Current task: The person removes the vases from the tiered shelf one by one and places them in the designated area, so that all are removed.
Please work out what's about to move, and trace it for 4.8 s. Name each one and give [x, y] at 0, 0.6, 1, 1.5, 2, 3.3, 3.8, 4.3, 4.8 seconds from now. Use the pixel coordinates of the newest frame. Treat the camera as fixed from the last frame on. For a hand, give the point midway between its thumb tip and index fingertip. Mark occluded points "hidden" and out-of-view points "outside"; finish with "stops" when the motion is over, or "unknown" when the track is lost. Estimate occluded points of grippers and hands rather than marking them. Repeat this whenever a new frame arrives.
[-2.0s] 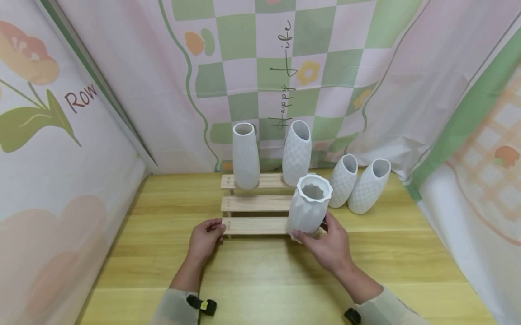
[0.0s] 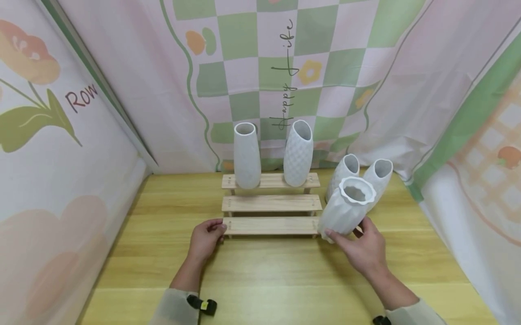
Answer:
white ribbed vase with scalloped rim: [346, 209] [355, 209] [358, 207] [360, 206] [362, 203] stops
right hand: [349, 222] [358, 221] [362, 219] [366, 216] [368, 213] [367, 213] [372, 216] [370, 224] [361, 225]

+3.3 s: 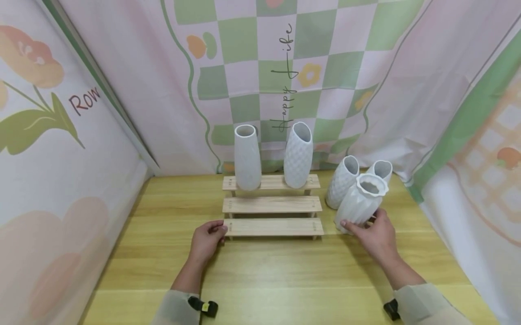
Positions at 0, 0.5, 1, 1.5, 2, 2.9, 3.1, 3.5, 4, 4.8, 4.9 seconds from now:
right hand: [367, 214] [373, 217] [371, 225] [361, 226] [353, 226] [334, 214] [331, 209] [325, 200] [316, 190] [312, 169] [311, 169]

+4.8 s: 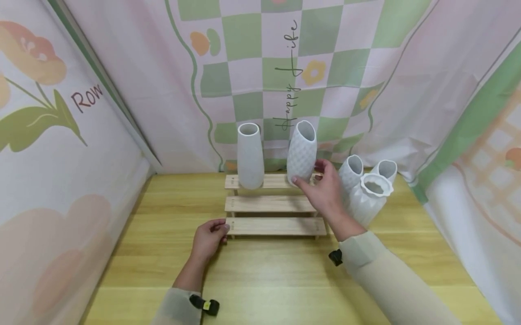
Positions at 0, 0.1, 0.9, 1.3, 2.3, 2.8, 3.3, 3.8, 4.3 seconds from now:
white diamond-textured vase with slanted mouth: [302, 153] [302, 153] [302, 154] [304, 157] [311, 171] [312, 178] [315, 184] [317, 188] [322, 196]
right hand: [315, 169] [315, 168] [312, 164] [313, 167] [318, 182] [321, 188] [323, 193] [326, 198] [329, 204]

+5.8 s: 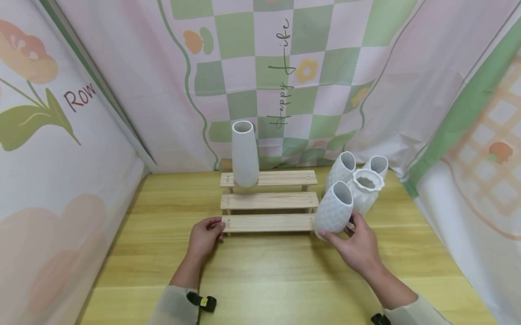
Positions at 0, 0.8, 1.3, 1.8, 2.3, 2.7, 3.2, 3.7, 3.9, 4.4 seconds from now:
white diamond-textured vase with slanted mouth: [334, 210] [349, 221] [363, 223] [377, 223] [383, 220] [386, 217] [388, 213] [387, 209] [388, 208] [386, 203]
right hand: [341, 220] [358, 230] [370, 234] [384, 233] [390, 230] [393, 226] [397, 222] [396, 217] [397, 215] [395, 211]

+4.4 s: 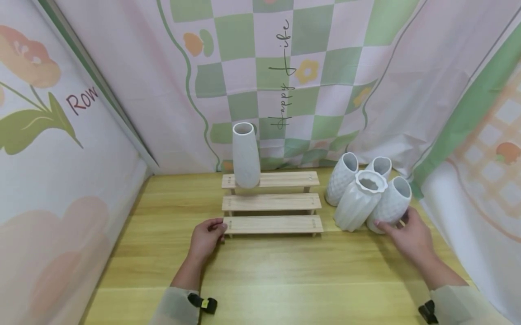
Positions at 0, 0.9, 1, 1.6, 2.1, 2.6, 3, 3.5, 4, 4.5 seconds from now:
right hand: [398, 213] [399, 212] [399, 212] [408, 221] [400, 229] [389, 231] [379, 230] [366, 231] [351, 230] [332, 227]

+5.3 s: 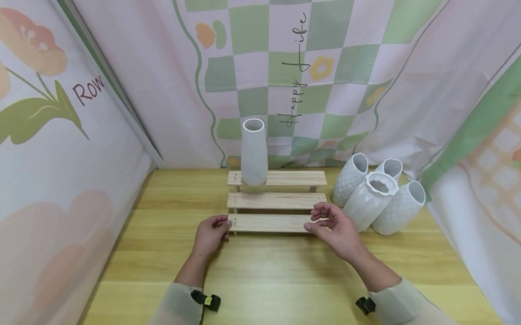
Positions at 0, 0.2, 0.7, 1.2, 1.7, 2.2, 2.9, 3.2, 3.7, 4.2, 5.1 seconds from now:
tall tapered white vase with round mouth: [254, 152] [254, 152] [254, 152] [254, 152] [254, 152] [254, 152] [254, 152] [254, 152] [254, 153] [257, 154] [265, 167]
right hand: [321, 217] [317, 212] [305, 205] [299, 193] [289, 182] [283, 173] [270, 163] [266, 162] [267, 162] [269, 164] [277, 176]

